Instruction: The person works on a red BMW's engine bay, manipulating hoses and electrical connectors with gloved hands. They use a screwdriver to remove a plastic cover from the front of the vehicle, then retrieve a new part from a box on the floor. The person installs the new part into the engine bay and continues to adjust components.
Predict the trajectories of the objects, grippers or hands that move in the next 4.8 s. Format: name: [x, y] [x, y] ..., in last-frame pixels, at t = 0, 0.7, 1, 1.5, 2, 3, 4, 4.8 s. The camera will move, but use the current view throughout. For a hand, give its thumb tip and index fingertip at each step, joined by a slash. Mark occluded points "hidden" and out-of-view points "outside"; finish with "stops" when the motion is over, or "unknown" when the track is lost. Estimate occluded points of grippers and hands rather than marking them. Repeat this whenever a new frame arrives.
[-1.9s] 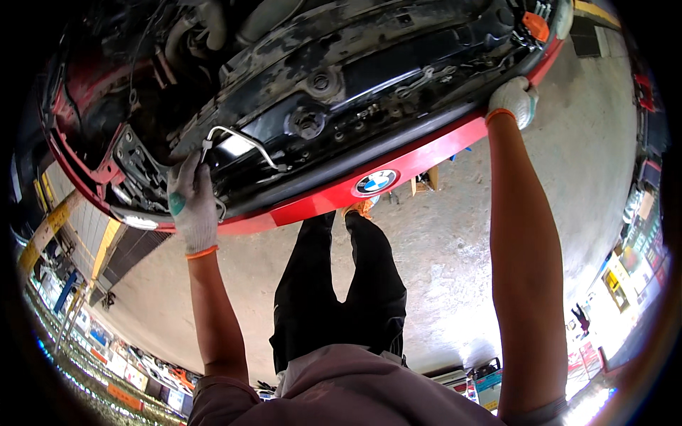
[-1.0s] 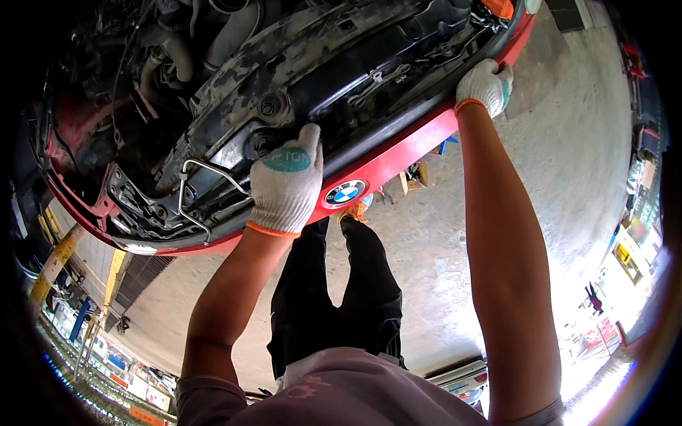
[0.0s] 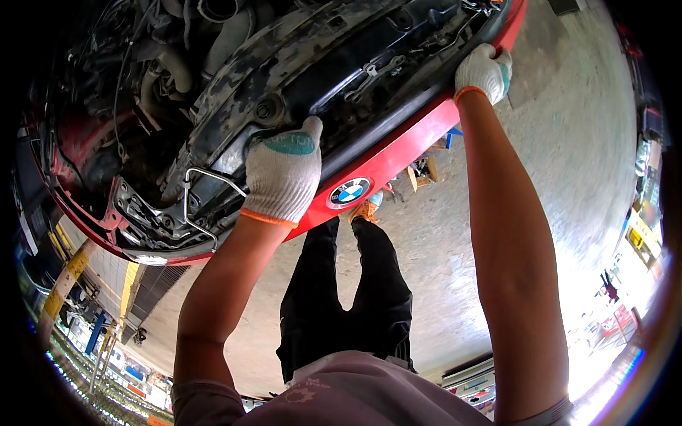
left hand: [311, 137]/[310, 127] [296, 153]/[291, 143] [302, 153]/[297, 137] [288, 164]/[280, 160] [319, 159]/[316, 149] [372, 78]/[369, 65] [369, 84]/[370, 72] [425, 133]/[436, 108]
right hand: [492, 49]/[497, 48] [490, 48]/[498, 49] [490, 48]/[497, 50] [490, 50]/[497, 51] [491, 48]/[498, 49] [487, 49]/[499, 52] [486, 50]/[498, 52] [472, 57]/[493, 58]

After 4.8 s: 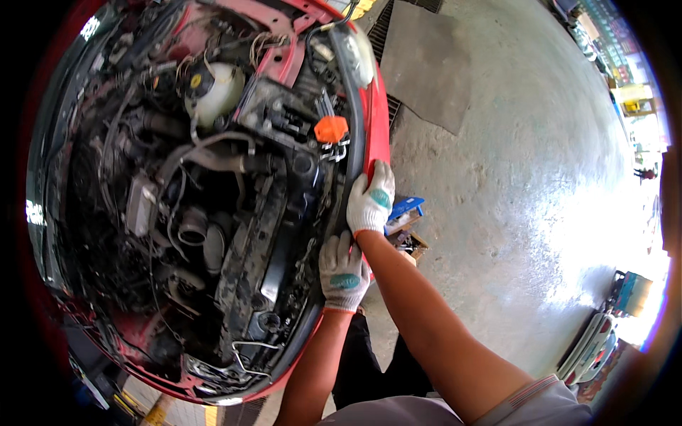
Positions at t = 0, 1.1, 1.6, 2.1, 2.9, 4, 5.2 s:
left hand: [362, 258]/[357, 240] [427, 285]/[425, 289] [418, 83]/[409, 87] outside outside/[342, 2] outside outside
right hand: [365, 176]/[381, 161] [572, 185]/[571, 189] [533, 114]/[529, 121] [479, 20]/[482, 26] [300, 16]/[304, 20] [292, 31]/[293, 33] outside/[293, 2]

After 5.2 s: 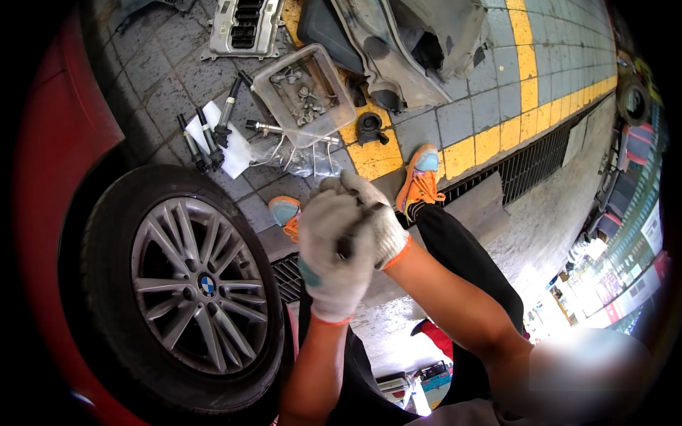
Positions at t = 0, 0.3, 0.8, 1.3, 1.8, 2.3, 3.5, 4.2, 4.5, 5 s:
black metal bracket: [358, 229] [373, 227] hidden hidden hidden hidden hidden hidden hidden hidden
left hand: [364, 226]/[355, 209] [360, 222]/[357, 208] [276, 198]/[290, 184] [303, 224]/[306, 214] [305, 371]/[306, 353] [395, 380]/[395, 373] [392, 374]/[393, 365] [385, 378]/[386, 369] [387, 378]/[387, 369] [390, 382]/[389, 374]
right hand: [349, 170]/[331, 190] [348, 160]/[329, 179] [329, 142]/[327, 149] [329, 140]/[322, 137] [481, 350]/[445, 312] unknown

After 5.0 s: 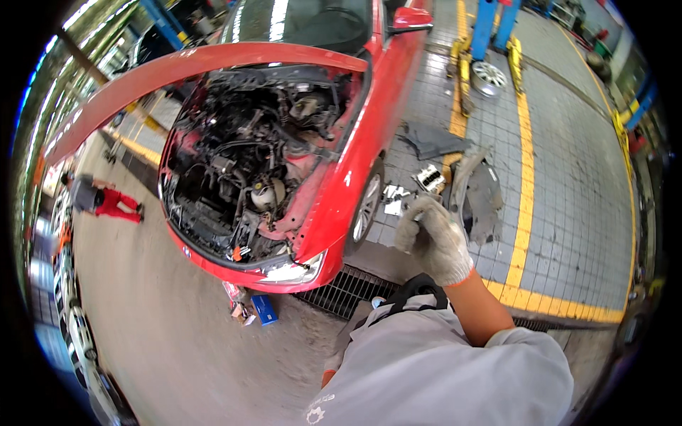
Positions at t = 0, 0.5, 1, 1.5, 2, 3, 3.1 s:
left hand: [344, 348]/[345, 350] [351, 357]/[353, 360] [387, 369]/[388, 370] [393, 394]/[399, 393] [377, 409]/[382, 409] [288, 407]/[294, 406] [283, 405]/[290, 404]
right hand: [428, 210]/[407, 214] [436, 242]/[435, 245] [466, 253]/[467, 258] [429, 242]/[431, 243] [427, 286]/[429, 287] [228, 294]/[234, 296] [227, 292]/[233, 295]

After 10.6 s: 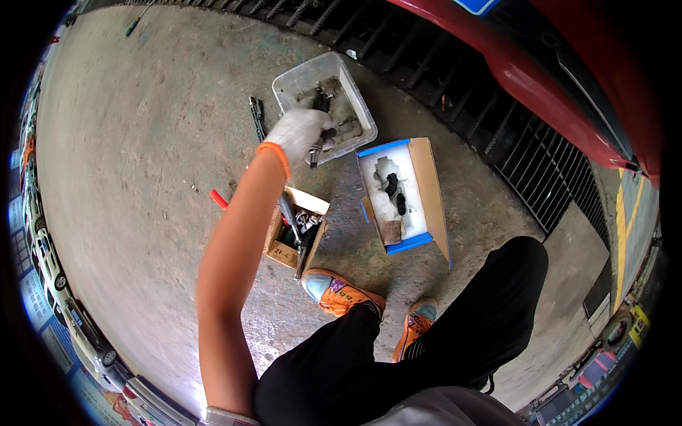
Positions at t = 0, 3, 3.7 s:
left hand: [324, 124]/[325, 120] [371, 336]/[364, 324] [176, 382]/[183, 373]

